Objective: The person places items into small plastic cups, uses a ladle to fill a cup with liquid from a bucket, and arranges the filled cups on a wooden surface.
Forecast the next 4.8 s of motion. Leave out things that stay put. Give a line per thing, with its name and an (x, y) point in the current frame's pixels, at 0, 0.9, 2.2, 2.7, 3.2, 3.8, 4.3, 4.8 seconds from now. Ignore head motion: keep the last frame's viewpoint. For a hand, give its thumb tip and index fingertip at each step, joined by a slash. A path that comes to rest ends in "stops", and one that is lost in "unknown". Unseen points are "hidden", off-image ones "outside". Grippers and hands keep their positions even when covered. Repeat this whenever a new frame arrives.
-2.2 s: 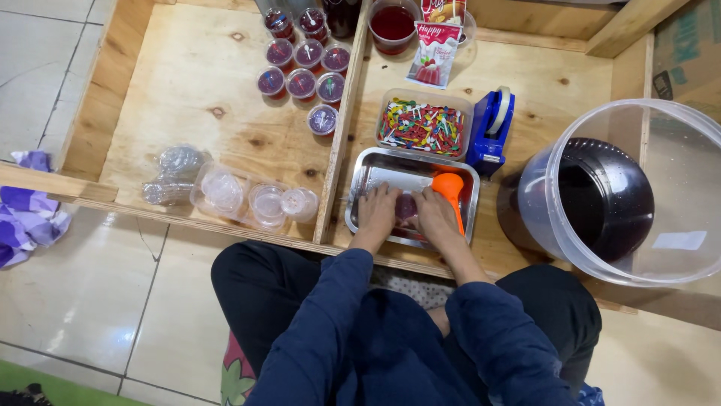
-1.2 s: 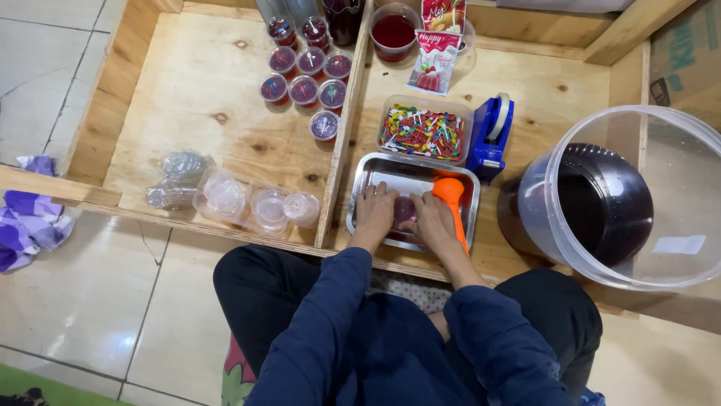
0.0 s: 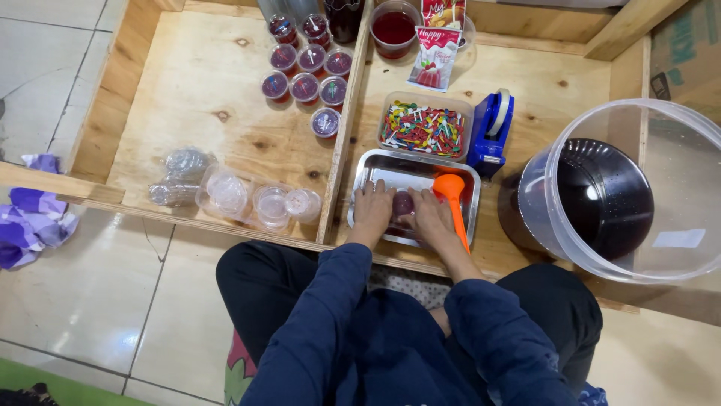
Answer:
left hand: (386, 200)/(392, 194) (386, 203)/(394, 188) (390, 210)/(401, 185) (405, 163)/(412, 152) (414, 141)/(414, 134) (414, 143)/(412, 136) (417, 133)/(414, 128) (416, 133)/(415, 129)
right hand: (398, 218)/(408, 188) (397, 217)/(408, 187) (397, 212)/(407, 181) (421, 174)/(428, 163) (425, 141)/(430, 131) (425, 137)/(428, 122) (428, 131)/(430, 124) (425, 131)/(425, 127)

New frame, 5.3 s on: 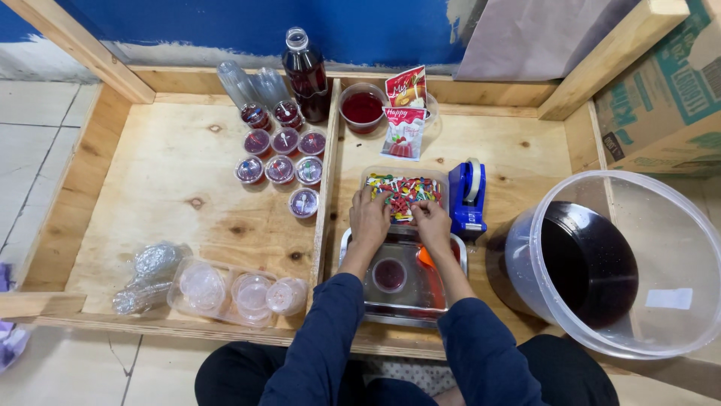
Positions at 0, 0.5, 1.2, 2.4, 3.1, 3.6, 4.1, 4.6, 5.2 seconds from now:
tiny red plastic spoon: (415, 206) (395, 265) (391, 269) stops
strip of clear tape: hidden hidden hidden hidden hidden hidden (458, 235) (412, 269) (389, 295)
left hand: (389, 207)/(390, 196) (377, 268)/(386, 258) (379, 282)/(387, 273) (449, 234)/(461, 218) (450, 238)/(463, 218) (451, 239)/(462, 220) (447, 237)/(456, 222) (402, 274)/(403, 263) (388, 296)/(386, 294)
right hand: (412, 208)/(411, 207) (398, 269)/(398, 267) (390, 276)/(390, 270) (471, 213)/(473, 213) (475, 222)/(467, 229) (474, 231)/(471, 234) (461, 239)/(460, 240) (417, 269)/(417, 265) (394, 296)/(394, 296)

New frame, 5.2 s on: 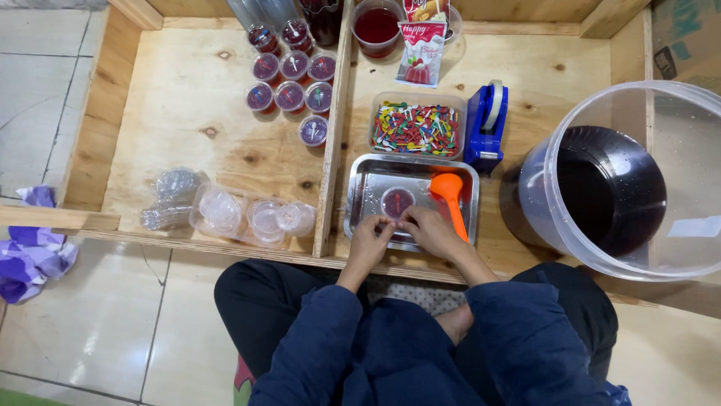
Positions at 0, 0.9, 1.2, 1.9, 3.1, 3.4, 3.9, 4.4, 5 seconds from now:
small lidded cup of red liquid: (397, 203) (397, 203) (397, 203) (400, 206) (358, 183) (288, 156) (282, 156) (290, 140) (283, 126)
tiny red plastic spoon: (397, 202) (397, 202) (397, 202) (400, 205) (358, 181) (290, 154) (283, 155) (290, 138) (284, 126)
strip of clear tape: (397, 223) (399, 205) (398, 203) hidden hidden hidden hidden hidden hidden
left hand: (395, 225)/(394, 223) (397, 207)/(391, 210) (395, 205)/(390, 209) (394, 206)/(386, 201) (348, 183)/(345, 175) (285, 159)/(280, 150) (282, 161)/(279, 156) (283, 148)/(279, 143) (278, 133)/(275, 131)
right hand: (401, 224)/(402, 225) (403, 208)/(408, 207) (403, 205)/(407, 204) (404, 203)/(412, 197) (370, 178)/(374, 167) (312, 164)/(295, 144) (296, 180)/(283, 166) (315, 157)/(312, 151) (314, 156)/(309, 146)

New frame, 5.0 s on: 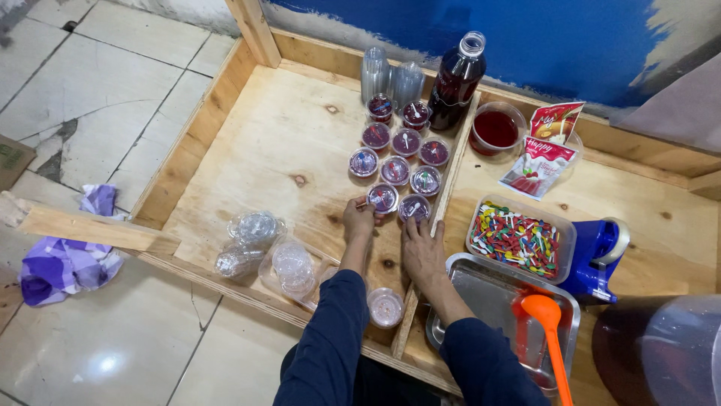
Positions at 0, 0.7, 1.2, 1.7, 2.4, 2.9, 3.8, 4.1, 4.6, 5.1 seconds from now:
orange plastic ladle: (550, 327) (550, 327) (550, 327) (550, 327) (550, 327) (550, 327) (539, 323) (628, 349) outside (706, 342)
empty clear plastic cup: (384, 307) (384, 307) (384, 307) (384, 307) (428, 314) (541, 335) (534, 336) (524, 335) (561, 365) (572, 366)
left hand: (373, 204)/(368, 199) (372, 207)/(366, 201) (355, 255)/(360, 236) (393, 338)/(375, 278) (382, 327)/(367, 279) (525, 393)/(496, 323) (567, 375)/(528, 320) (553, 375)/(519, 322) (591, 405)/(568, 350) outside/(575, 350)
right hand: (410, 241)/(405, 227) (404, 238)/(399, 224) (398, 248)/(399, 235) (372, 331)/(380, 292) (422, 326)/(437, 293) (578, 350)/(565, 321) (542, 372)/(547, 348) outside/(637, 396) outside (718, 356)/(709, 352)

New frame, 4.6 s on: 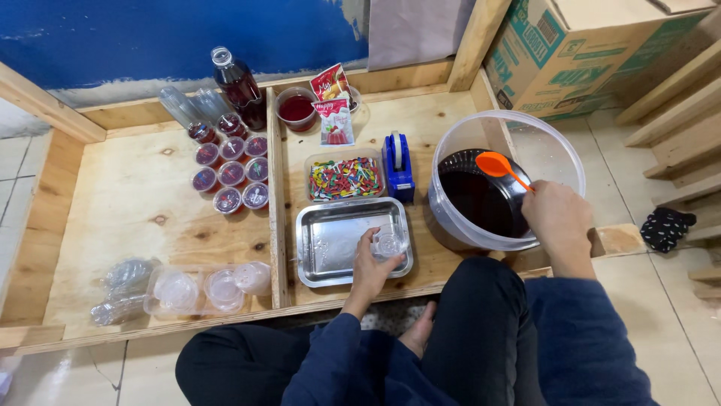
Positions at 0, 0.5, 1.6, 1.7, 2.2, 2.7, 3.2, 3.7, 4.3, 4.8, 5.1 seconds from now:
orange plastic ladle: (507, 171) (472, 181) hidden hidden (468, 215) (498, 187) (472, 209) (457, 190) (476, 194) (499, 207) hidden
empty clear plastic cup: (386, 245) (394, 241) (400, 242) stops
left hand: (402, 257)/(378, 230) (408, 258)/(384, 228) (414, 258)/(391, 229) stops
right hand: (537, 195)/(534, 202) (479, 185)/(479, 187) (504, 184)/(504, 189) (503, 187)/(505, 192) (476, 211)/(476, 212) (511, 175)/(511, 181) (479, 208)/(479, 205) (466, 181)/(465, 183) (486, 189)/(485, 193) (510, 192)/(509, 197) (503, 184)/(502, 192)

